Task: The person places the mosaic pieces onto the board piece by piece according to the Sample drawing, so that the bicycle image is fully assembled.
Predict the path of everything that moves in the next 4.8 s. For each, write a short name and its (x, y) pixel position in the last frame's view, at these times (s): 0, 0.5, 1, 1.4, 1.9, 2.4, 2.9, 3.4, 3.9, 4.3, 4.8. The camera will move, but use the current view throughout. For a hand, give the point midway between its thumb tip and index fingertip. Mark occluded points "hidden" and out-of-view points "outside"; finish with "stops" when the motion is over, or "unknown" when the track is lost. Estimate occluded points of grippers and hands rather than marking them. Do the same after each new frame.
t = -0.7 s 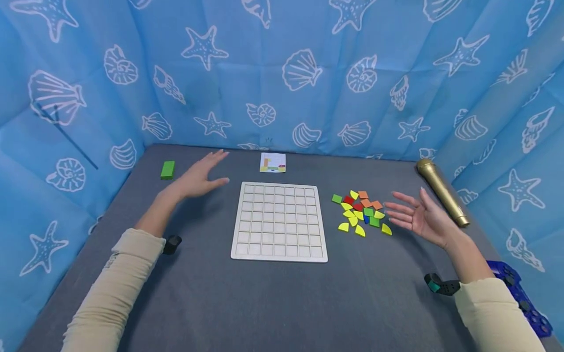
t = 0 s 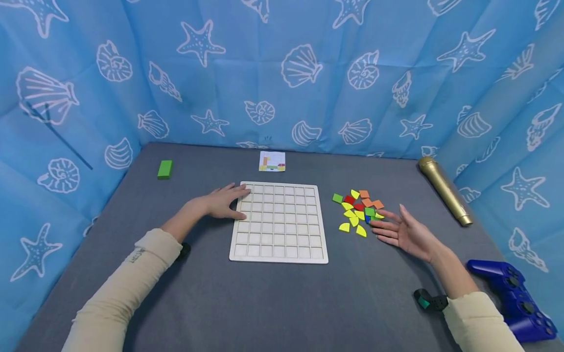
yellow quarter-circle mosaic piece: (361, 231) (361, 231) (361, 231) (361, 231) (361, 231) (358, 229) (359, 227) (352, 219) (337, 210) (320, 204) (299, 204)
right hand: (395, 208) (389, 209) (377, 211) (365, 222) (360, 227) (358, 228) (359, 225) (355, 218) (341, 210) (325, 204) (304, 204)

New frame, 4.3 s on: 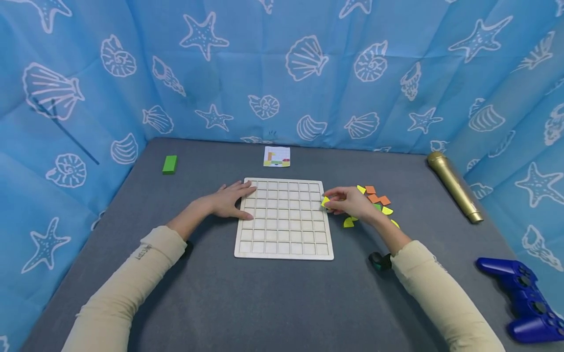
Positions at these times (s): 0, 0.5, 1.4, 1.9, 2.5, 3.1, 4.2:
yellow quarter-circle mosaic piece: (325, 200) (303, 200) (277, 200) (274, 202) stops
right hand: (330, 201) (309, 200) (283, 200) (279, 201) (279, 196) (283, 194) (352, 178)

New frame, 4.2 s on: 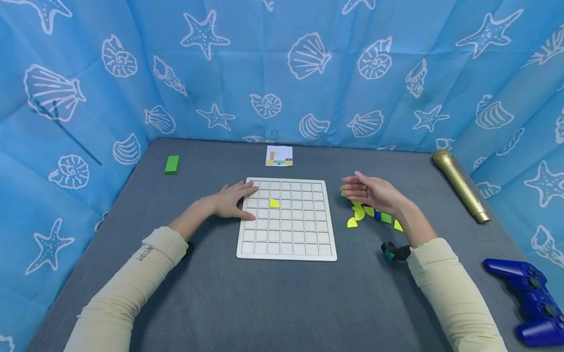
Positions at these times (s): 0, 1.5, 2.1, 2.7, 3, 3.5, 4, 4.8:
orange square mosaic piece: (389, 200) (389, 200) (389, 200) (390, 199) (391, 198) (392, 195) (381, 191) (342, 195)
right hand: (355, 178) (392, 182) (396, 195) (393, 195) (392, 195) (394, 193) (384, 187) (348, 191)

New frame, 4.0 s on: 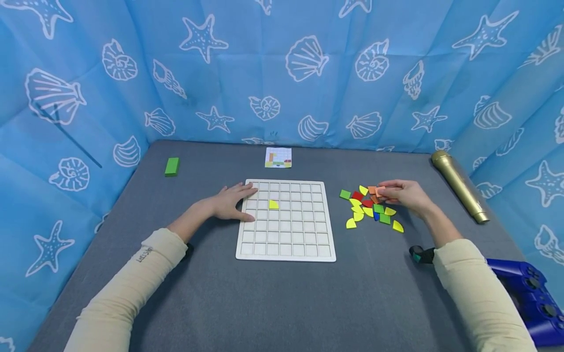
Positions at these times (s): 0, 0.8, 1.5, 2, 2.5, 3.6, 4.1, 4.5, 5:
orange square mosaic piece: (380, 192) (340, 195) (307, 202) (283, 203) (270, 204) (263, 205) stops
right hand: (383, 188) (347, 192) (314, 199) (290, 201) (275, 201) (271, 198) (275, 194) (294, 189) (332, 182)

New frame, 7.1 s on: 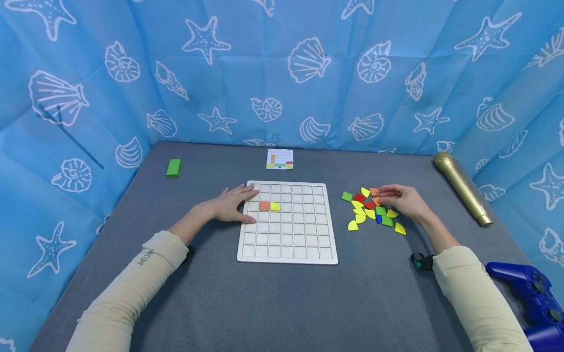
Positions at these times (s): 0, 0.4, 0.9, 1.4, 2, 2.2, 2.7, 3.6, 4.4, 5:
orange square mosaic piece: (377, 200) (377, 200) (379, 199) (381, 198) (384, 195) (380, 196) (362, 195) (324, 205) (296, 214) (283, 216)
right hand: (384, 195) (381, 197) (381, 197) (384, 197) (389, 193) (386, 193) (370, 195) (333, 204) (303, 211) (291, 214)

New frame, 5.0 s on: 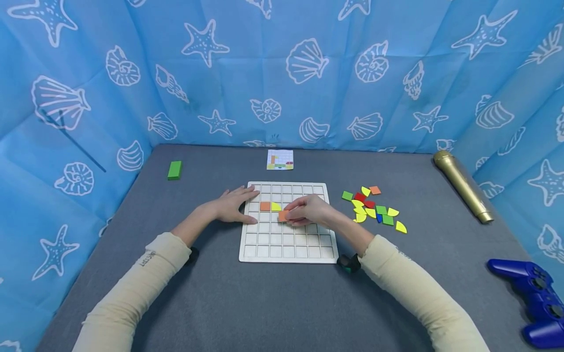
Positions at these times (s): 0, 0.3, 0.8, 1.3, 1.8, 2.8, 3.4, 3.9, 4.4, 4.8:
orange square mosaic piece: (284, 216) (277, 216) (271, 216) (268, 215) stops
right hand: (291, 214) (285, 215) (278, 215) (275, 214) (273, 213) (294, 201) (346, 181) (374, 171) (389, 169) (388, 169)

